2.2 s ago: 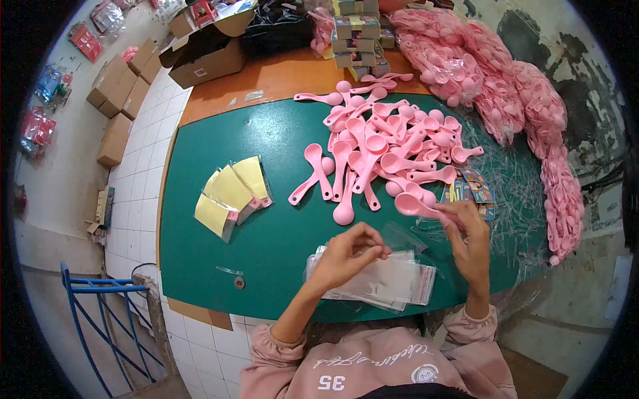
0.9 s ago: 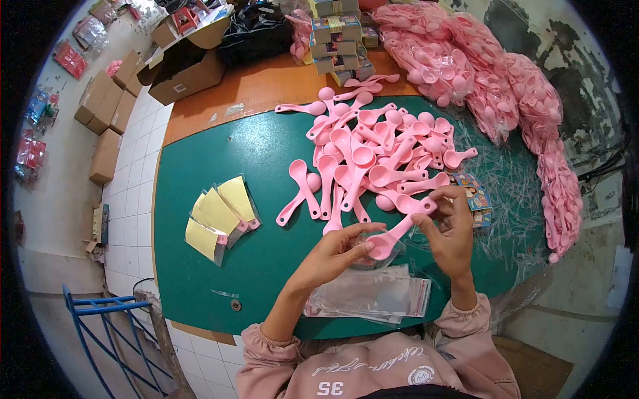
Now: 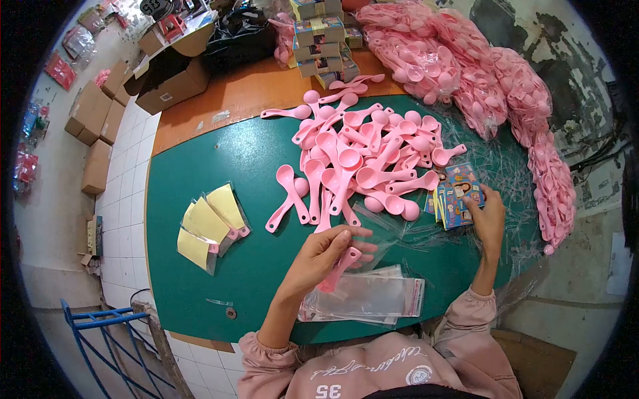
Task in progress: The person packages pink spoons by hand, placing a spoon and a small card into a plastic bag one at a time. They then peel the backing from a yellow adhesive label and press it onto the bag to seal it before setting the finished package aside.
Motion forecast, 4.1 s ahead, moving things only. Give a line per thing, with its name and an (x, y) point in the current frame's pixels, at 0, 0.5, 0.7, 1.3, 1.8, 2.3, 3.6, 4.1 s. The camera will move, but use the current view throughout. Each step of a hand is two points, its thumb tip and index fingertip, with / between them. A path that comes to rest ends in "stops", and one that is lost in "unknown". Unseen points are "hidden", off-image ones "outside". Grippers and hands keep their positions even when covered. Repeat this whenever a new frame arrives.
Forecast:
pink plastic spoon: (339, 269) (341, 270) (351, 273) (364, 264) (375, 271) (376, 273) hidden hidden
clear plastic bag: (357, 251) (361, 255) (374, 263) (377, 258) (373, 264) (364, 259) (365, 255) (377, 263)
picture card with yellow back: (462, 202) (400, 232) (393, 252) (377, 254) (371, 259) (363, 241) (365, 246) (375, 254)
left hand: (347, 229)/(367, 232) (356, 241)/(370, 242) (364, 253)/(374, 252) (340, 270)/(342, 233) (342, 270)/(335, 231) (346, 310)/(334, 273) (352, 300)/(351, 268) (374, 304)/(368, 262)
right hand: (472, 198)/(482, 188) (424, 226)/(424, 197) (407, 246)/(403, 222) (396, 256)/(408, 250) (398, 261)/(400, 250) (366, 322)/(364, 309) (366, 317)/(365, 304) (395, 327)/(395, 318)

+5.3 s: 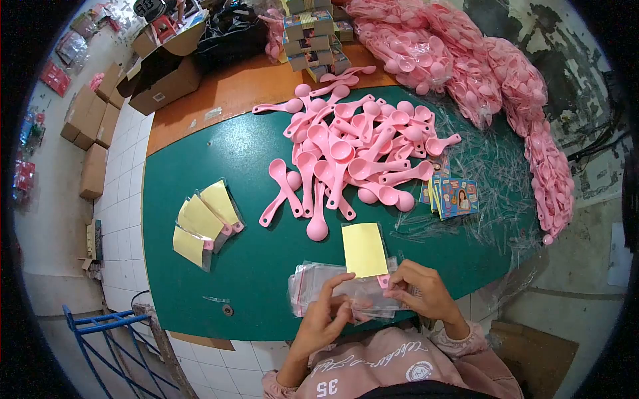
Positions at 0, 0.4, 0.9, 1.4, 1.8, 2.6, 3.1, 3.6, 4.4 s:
pink plastic spoon: (383, 280) (386, 285) (384, 283) (264, 256) (229, 232) stops
clear plastic bag: (366, 261) (365, 262) (364, 260) (233, 232) (204, 221) stops
picture card with yellow back: (364, 249) (363, 255) (362, 255) (227, 227) (201, 218) stops
pink plastic spoon: hidden hidden hidden hidden hidden (424, 268) (423, 258) (420, 251) (397, 256)
clear plastic bag: hidden hidden hidden (362, 289) (362, 289) (379, 278) (382, 275) (379, 261) (386, 254)
left hand: (350, 305)/(359, 287) (360, 297)/(355, 291) (358, 294)/(352, 287) (237, 278)/(218, 252) (377, 283)/(376, 267) (364, 267)/(364, 255) (367, 284)/(373, 250) (361, 270)/(358, 237) (363, 268)/(365, 252)
right hand: (388, 296)/(392, 286) (387, 286)/(390, 284) (388, 278)/(395, 268) (508, 205)/(500, 202) (391, 173)/(388, 160) (441, 249)/(447, 234) (441, 244)/(449, 241) (457, 243)/(469, 238) (431, 244)/(442, 237)

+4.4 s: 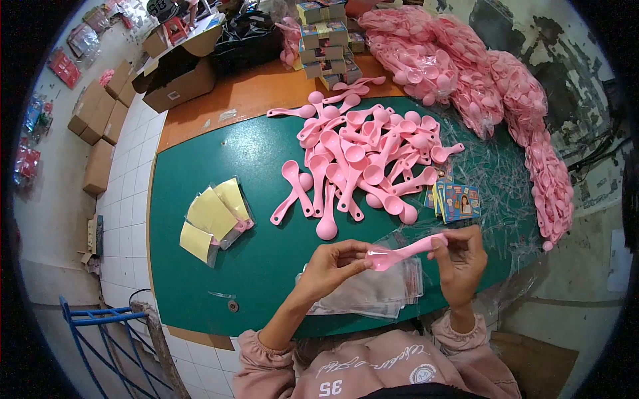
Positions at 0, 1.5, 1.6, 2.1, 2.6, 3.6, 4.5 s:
pink plastic spoon: (404, 252) (326, 239) (326, 241) (345, 255) (338, 259) (368, 252) hidden
clear plastic bag: (394, 249) (335, 223) (338, 226) (368, 245) (362, 243) (383, 243) (361, 271)
picture card with yellow back: (462, 201) (459, 204) (462, 203) (410, 192) (408, 210) (379, 237) (359, 260)
left hand: (372, 264)/(373, 250) (308, 191)/(331, 196) (316, 191)/(337, 196) (359, 221)/(377, 227) (355, 221)/(374, 231) (339, 254)/(331, 206) (361, 313)/(336, 273)
right hand: (436, 241)/(447, 235) (473, 198)/(480, 190) (475, 196)/(479, 188) (444, 181)/(445, 174) (436, 195)/(435, 183) (398, 237)/(396, 227) (385, 316)/(371, 294)

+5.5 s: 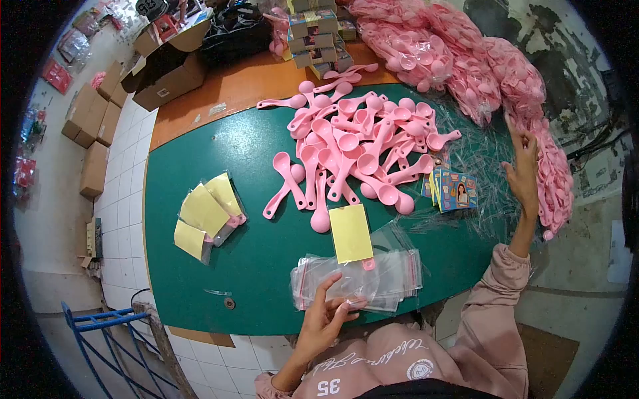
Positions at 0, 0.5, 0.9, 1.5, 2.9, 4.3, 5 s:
left hand: (346, 306)/(339, 276) (350, 307)/(345, 281) (348, 307)/(343, 282) (345, 309)/(342, 284) (341, 302)/(335, 275) (341, 287)/(351, 279) (351, 286)/(347, 280)
right hand: (508, 158)/(511, 137) (505, 156)/(511, 146) (497, 142)/(501, 132) (501, 114)/(502, 93) (361, 307)/(360, 294) (370, 283)/(373, 267) (376, 275)/(379, 271)

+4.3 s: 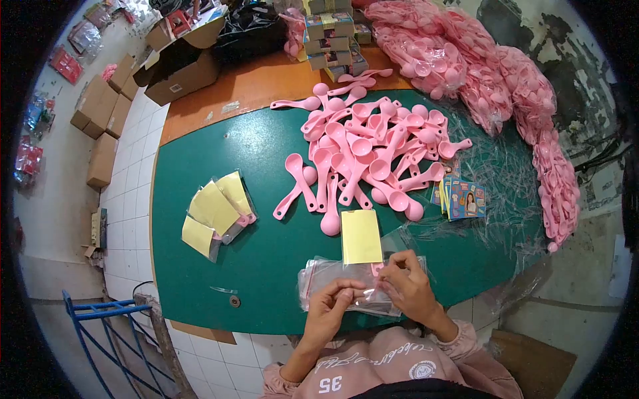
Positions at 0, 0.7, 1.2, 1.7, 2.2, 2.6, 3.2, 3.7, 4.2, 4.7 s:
pink plastic spoon: (376, 268) (381, 275) (382, 276) (359, 277) (241, 240) stops
clear plastic bag: (362, 250) (365, 254) (364, 253) (337, 252) (219, 242) stops
picture card with yellow back: (360, 236) (363, 244) (363, 244) (333, 245) (215, 239) stops
pink plastic spoon: (386, 191) (386, 191) (386, 191) (386, 191) (434, 199) (426, 253) (423, 240) (409, 233) (409, 196) (387, 226)
clear plastic bag: hidden hidden hidden hidden (380, 273) (384, 266) (383, 236) (378, 244) (374, 227) (381, 234)
left hand: (348, 290)/(358, 283) (358, 289)/(354, 284) (353, 279)/(346, 274) (329, 287)/(320, 256) (387, 257)/(381, 234) (381, 261)/(377, 249) (372, 243)/(369, 228) (375, 244)/(377, 225) (370, 220)/(371, 208) (380, 238)/(389, 214)
right hand: (377, 288)/(381, 272) (383, 280)/(386, 276) (388, 268)/(392, 265) (391, 260)/(394, 239) (429, 199)/(432, 193) (434, 258)/(429, 225) (438, 241)/(437, 222) (424, 226)/(429, 209) (431, 186)/(452, 168) (396, 197)/(400, 185)

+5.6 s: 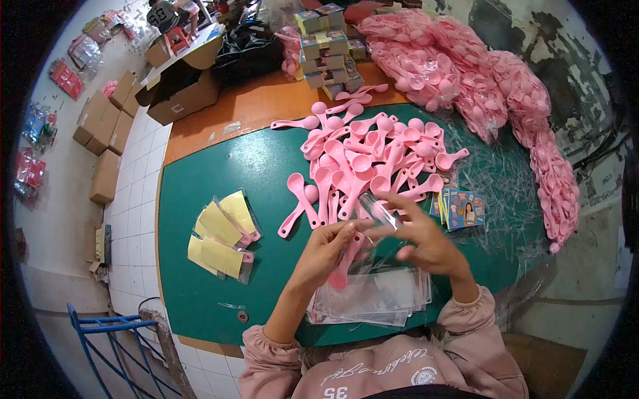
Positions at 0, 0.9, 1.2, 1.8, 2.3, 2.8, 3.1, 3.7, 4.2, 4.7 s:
pink plastic spoon: (346, 260) (354, 268) (355, 273) (356, 269) (367, 267) (380, 265) (391, 254) (374, 274) (373, 283) (380, 281)
clear plastic bag: (361, 239) (372, 252) (378, 259) (382, 252) (388, 257) (394, 257) (399, 251) (358, 263) (358, 266) (367, 268)
picture card with yellow back: (466, 209) (437, 216) (412, 244) (407, 236) (398, 249) (387, 251) (391, 245) (355, 248) (357, 253) (362, 253)
left hand: (354, 225)/(370, 223) (371, 239)/(384, 236) (374, 246)/(384, 245) (374, 242)/(379, 247) (377, 246)/(384, 230) (353, 276)/(356, 230) (355, 265)/(341, 228) (353, 310)/(337, 277) (352, 304)/(349, 276) (356, 300)/(373, 296)
right hand: (397, 261)/(379, 232) (463, 204)/(462, 199) (430, 225)/(429, 216) (497, 177)/(492, 171) (406, 250)/(402, 237) (412, 256)/(416, 250) (415, 246)/(416, 239) (374, 316)/(372, 302) (377, 328)/(371, 316) (465, 242)/(469, 221)

